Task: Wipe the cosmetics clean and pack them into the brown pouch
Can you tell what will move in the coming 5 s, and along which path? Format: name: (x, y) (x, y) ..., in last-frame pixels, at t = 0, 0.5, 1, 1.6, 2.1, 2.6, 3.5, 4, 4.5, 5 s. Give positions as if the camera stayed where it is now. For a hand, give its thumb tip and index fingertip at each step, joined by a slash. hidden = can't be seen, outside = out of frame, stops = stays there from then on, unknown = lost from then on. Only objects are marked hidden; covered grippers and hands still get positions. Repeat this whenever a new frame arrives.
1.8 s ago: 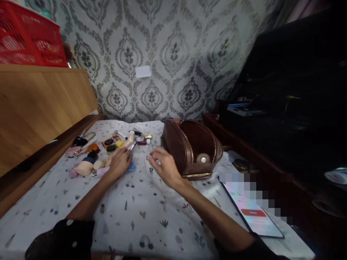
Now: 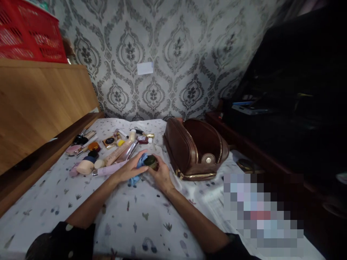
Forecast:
blue cleaning cloth: (139, 168) (143, 161) (144, 160) (145, 159) (144, 163) (141, 167) stops
dark green cosmetic jar: (151, 162) (152, 164) (147, 167) (153, 164) (153, 165) (147, 169) (148, 164) (151, 163) (151, 161) (154, 162)
left hand: (146, 166)/(148, 151) (144, 160)/(147, 158) unknown
right hand: (146, 166)/(150, 155) (146, 169)/(150, 159) (141, 174)/(145, 160) (143, 168)/(148, 156) (145, 169)/(151, 159) (142, 174)/(144, 164) (141, 172)/(143, 162) (144, 170)/(148, 155) (145, 166)/(148, 153) (147, 168)/(150, 157)

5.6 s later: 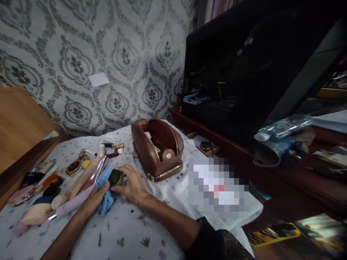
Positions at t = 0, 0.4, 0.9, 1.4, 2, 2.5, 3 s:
blue cleaning cloth: (105, 186) (106, 187) (105, 177) (123, 173) (146, 168) stops
dark green cosmetic jar: (115, 178) (116, 180) (119, 171) (145, 129) (152, 131) (148, 141) (149, 143)
left hand: (111, 180)/(110, 183) (114, 181)/(114, 180) (112, 169)/(112, 170) unknown
right hand: (111, 189)/(112, 172) (112, 191)/(110, 172) (109, 180)/(112, 164) (137, 136)/(143, 123) (147, 138)/(151, 132) (149, 147)/(151, 141) (147, 143)/(150, 142)

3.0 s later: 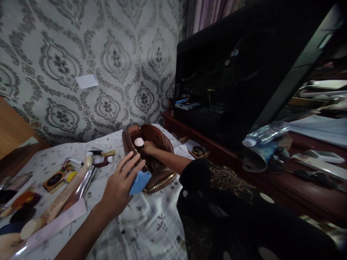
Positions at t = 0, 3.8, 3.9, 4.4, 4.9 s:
right hand: (139, 150)/(142, 148) (147, 160)/(143, 149) (147, 158)/(143, 148) (145, 154)/(143, 145) (143, 154)/(144, 150)

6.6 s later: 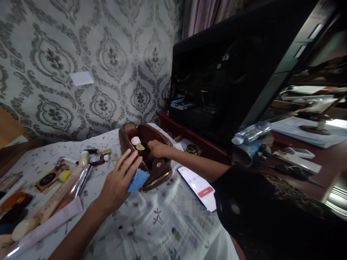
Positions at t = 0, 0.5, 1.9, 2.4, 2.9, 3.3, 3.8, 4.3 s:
blue cleaning cloth: (139, 180) (139, 180) (138, 181) (63, 192) (39, 194) (21, 196) (95, 221) (110, 203)
red jar with amber-gold lid: (16, 201) (16, 201) (16, 201) (16, 201) (55, 203) (83, 204) (117, 205) (115, 209)
left hand: (123, 178)/(142, 157) (123, 178)/(142, 157) (125, 182)/(137, 161) (50, 194)/(59, 177) unknown
right hand: (150, 162)/(148, 151) (147, 162)/(146, 153) (143, 154)/(142, 158) unknown

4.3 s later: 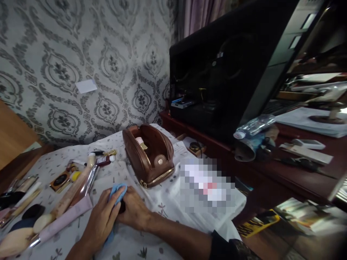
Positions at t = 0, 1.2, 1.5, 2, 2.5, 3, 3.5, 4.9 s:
blue cleaning cloth: (117, 199) (111, 215) (103, 205) (104, 210) (108, 201) (103, 213) (94, 237) (140, 169)
red jar with amber-gold lid: (122, 207) (123, 204) (118, 195) (114, 198) (114, 203) (111, 199) (110, 196) (151, 152)
left hand: (117, 202)/(124, 189) (115, 204)/(114, 194) (110, 201)/(105, 181) (112, 203)/(114, 190) (116, 208)/(112, 186) (116, 208)/(113, 195) (112, 207)/(108, 213) (133, 176)/(153, 167)
right hand: (112, 215)/(111, 203) (113, 213)/(111, 202) (106, 211)/(111, 192) (114, 192)/(113, 189) (112, 191)/(111, 198) (110, 199)/(112, 194) (109, 208)/(110, 186) (154, 157)/(152, 153)

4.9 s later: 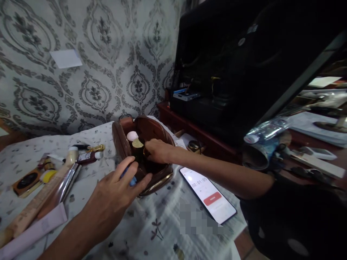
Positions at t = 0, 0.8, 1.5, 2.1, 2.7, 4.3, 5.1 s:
left hand: (121, 186)/(148, 174) (121, 187)/(148, 175) (121, 186)/(148, 175) (121, 187)/(148, 175) (120, 187)/(148, 175) (23, 238)/(41, 219) unknown
right hand: (149, 159)/(147, 153) (142, 162)/(143, 153) (132, 156)/(130, 156) (130, 139)/(130, 132) (132, 130)/(130, 131) (134, 209)/(131, 190) (89, 228)/(81, 231)

